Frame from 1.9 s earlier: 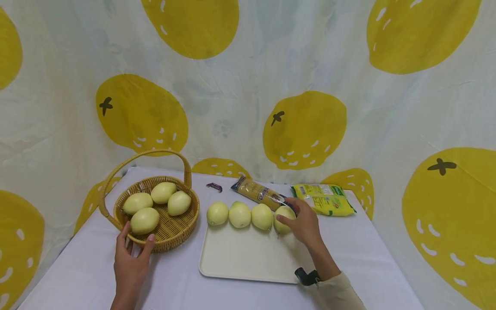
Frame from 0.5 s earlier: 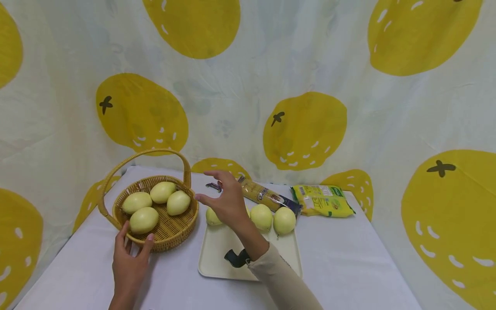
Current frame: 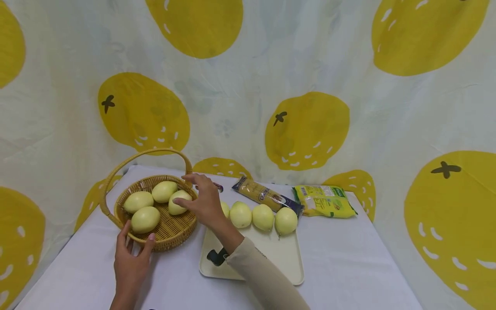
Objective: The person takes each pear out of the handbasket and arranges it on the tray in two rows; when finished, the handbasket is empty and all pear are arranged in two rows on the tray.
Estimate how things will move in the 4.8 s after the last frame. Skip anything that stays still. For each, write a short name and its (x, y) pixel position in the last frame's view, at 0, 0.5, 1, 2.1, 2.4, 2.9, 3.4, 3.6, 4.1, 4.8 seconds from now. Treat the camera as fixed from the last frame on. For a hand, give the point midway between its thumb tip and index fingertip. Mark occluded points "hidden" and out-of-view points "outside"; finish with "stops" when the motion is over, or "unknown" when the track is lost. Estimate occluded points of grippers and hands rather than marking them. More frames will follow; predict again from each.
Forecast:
pale yellow pear: (179, 202) (178, 202) (176, 204) (172, 212) (179, 211) (195, 212) (212, 228) (215, 235) (215, 243) (218, 238)
right hand: (181, 189) (177, 194) (175, 203) (170, 211) (176, 209) (194, 212) (211, 227) (214, 233) (215, 242) (215, 232)

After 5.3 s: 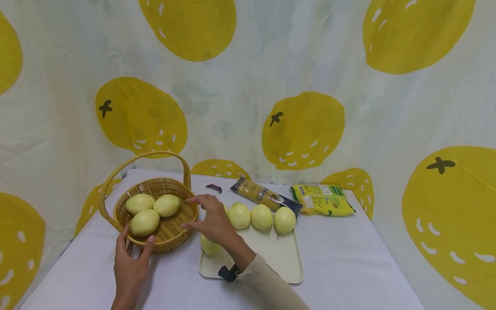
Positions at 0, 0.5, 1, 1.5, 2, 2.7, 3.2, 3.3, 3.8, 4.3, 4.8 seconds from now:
pale yellow pear: (167, 205) (167, 205) (165, 204) (164, 204) (165, 207) (164, 201) (171, 204) (177, 205) (206, 214) (229, 225) (237, 234)
right hand: (187, 215) (170, 205) (167, 201) (166, 205) (168, 206) (165, 201) (174, 204) (179, 206) (208, 216) (233, 226) (242, 236)

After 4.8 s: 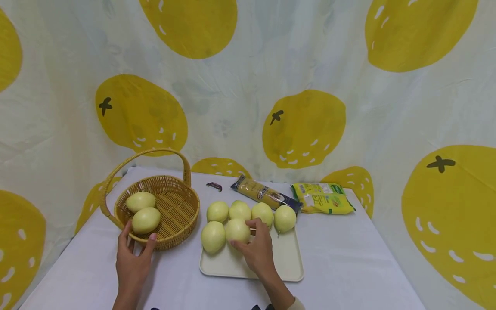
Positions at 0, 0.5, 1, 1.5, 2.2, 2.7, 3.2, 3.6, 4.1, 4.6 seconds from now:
pale yellow pear: (146, 220) (146, 220) (146, 220) (146, 220) (146, 220) (146, 220) (146, 220) (146, 220) (146, 213) (151, 203)
right hand: (243, 234) (243, 236) (242, 225) (217, 214) (173, 207) (155, 203) (150, 209) (147, 217) (148, 208) (152, 199)

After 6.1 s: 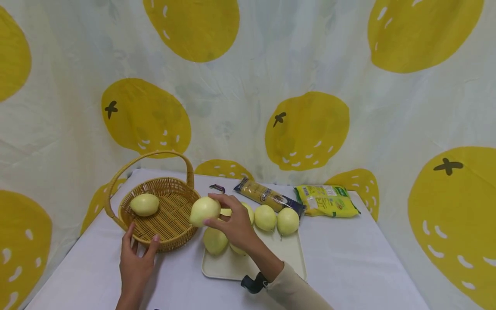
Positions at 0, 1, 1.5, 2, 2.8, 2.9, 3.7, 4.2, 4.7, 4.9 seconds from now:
pale yellow pear: (205, 212) (259, 232) (267, 239) stops
right hand: (210, 209) (264, 229) (271, 235) (269, 238) (254, 219) (247, 215) (192, 201) (165, 199) (154, 198) (152, 199)

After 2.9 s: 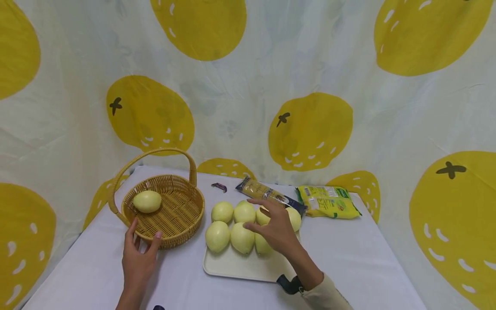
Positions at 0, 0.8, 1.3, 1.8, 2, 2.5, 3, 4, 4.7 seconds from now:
pale yellow pear: (147, 201) (147, 201) (147, 201) (147, 201) (147, 201) (147, 201) (146, 201) (147, 202) (171, 205)
right hand: (250, 214) (195, 199) (168, 197) (157, 195) (155, 196) (151, 198) (151, 200) (149, 201) (174, 203)

